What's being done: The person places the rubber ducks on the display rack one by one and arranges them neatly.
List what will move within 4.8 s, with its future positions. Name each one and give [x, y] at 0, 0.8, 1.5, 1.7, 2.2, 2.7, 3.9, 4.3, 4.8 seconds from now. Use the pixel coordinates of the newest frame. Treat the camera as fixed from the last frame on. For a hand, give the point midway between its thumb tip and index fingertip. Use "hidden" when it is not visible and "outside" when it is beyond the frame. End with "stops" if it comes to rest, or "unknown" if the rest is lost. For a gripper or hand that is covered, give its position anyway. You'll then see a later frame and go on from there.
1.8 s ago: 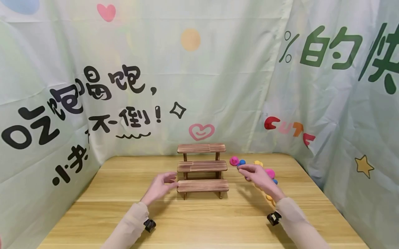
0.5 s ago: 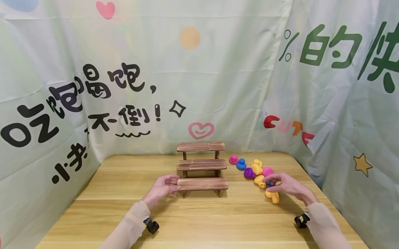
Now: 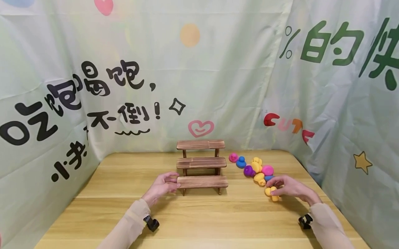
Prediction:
yellow rubber duck: [272, 193] [269, 190] [260, 179] [257, 176] [249, 171] [241, 165] [223, 158] [218, 158] [210, 157]
right hand: [272, 192] [273, 190] [260, 178] [256, 178] [248, 172] [243, 163] [225, 155] [219, 154] [212, 153]

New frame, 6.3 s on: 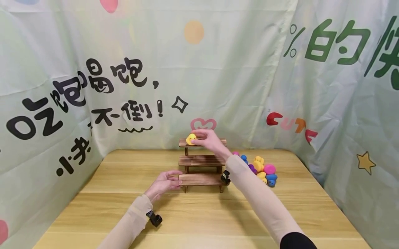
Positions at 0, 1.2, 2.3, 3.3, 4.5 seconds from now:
right hand: [194, 137] [191, 138] [192, 138] [203, 137] [231, 154]

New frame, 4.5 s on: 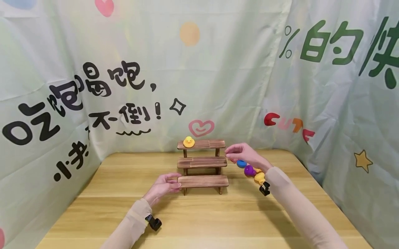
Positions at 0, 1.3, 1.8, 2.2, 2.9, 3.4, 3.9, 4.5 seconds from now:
blue rubber duck: [270, 180] [270, 180] [270, 180] [270, 180] [273, 183] [272, 177] [269, 170] [268, 166]
right hand: [230, 155] [263, 168] [271, 175] [274, 179] [275, 184] [274, 180] [269, 173] [265, 168]

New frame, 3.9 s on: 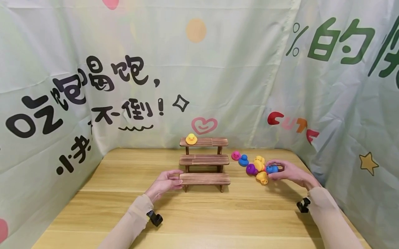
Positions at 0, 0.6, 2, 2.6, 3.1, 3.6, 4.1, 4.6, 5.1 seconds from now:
blue rubber duck: [272, 169] [271, 166] [252, 156] [242, 156] [232, 151] [221, 149] [214, 143] [208, 141] [205, 139]
right hand: [272, 172] [267, 167] [255, 155] [245, 154] [235, 149] [224, 145] [217, 140] [211, 137] [207, 136]

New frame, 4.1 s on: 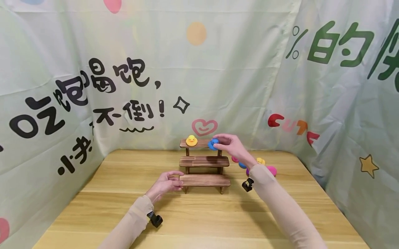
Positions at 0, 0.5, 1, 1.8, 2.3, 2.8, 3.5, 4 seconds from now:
blue rubber duck: [214, 145] [208, 142] [205, 140] stops
right hand: [217, 142] [211, 139] [207, 138] [206, 138] [206, 138] [206, 138] [208, 135] [217, 137]

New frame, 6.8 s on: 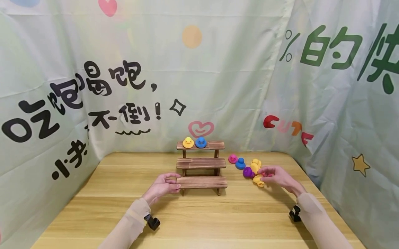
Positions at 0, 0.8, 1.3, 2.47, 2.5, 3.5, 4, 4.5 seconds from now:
yellow rubber duck: [258, 181] [258, 180] [258, 180] [257, 163] [257, 163] [247, 153] [241, 149] [229, 148]
right hand: [263, 177] [261, 181] [262, 181] [262, 162] [261, 162] [251, 149] [245, 146] [233, 144]

